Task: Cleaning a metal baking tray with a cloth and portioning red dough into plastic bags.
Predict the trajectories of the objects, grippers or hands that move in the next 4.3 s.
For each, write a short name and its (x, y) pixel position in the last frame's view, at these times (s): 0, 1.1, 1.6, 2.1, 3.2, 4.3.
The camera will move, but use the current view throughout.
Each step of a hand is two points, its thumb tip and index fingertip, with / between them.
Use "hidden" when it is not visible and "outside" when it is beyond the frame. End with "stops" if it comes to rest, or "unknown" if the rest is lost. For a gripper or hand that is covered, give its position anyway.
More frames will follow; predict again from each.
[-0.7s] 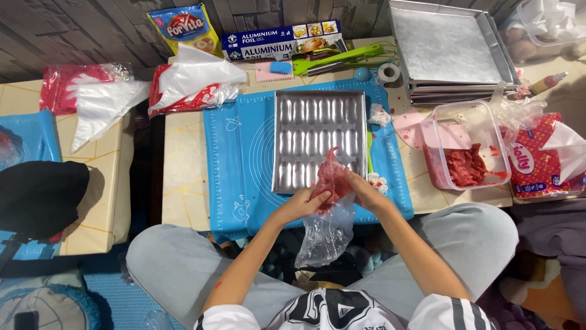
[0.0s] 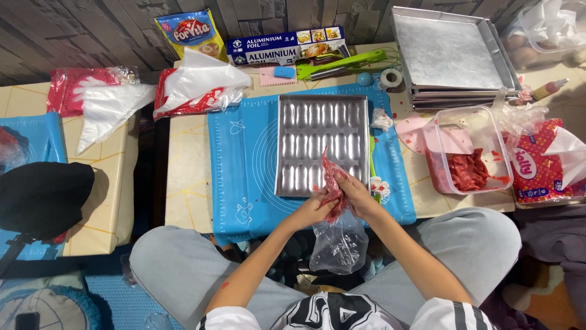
clear piping bag with red dough: (336, 211) (338, 220) (340, 223) (342, 223) stops
right hand: (336, 177)/(329, 173) (316, 193)/(320, 193) (348, 165)/(322, 178) (335, 171)/(326, 187) (340, 167)/(338, 182) (354, 161)/(344, 177)

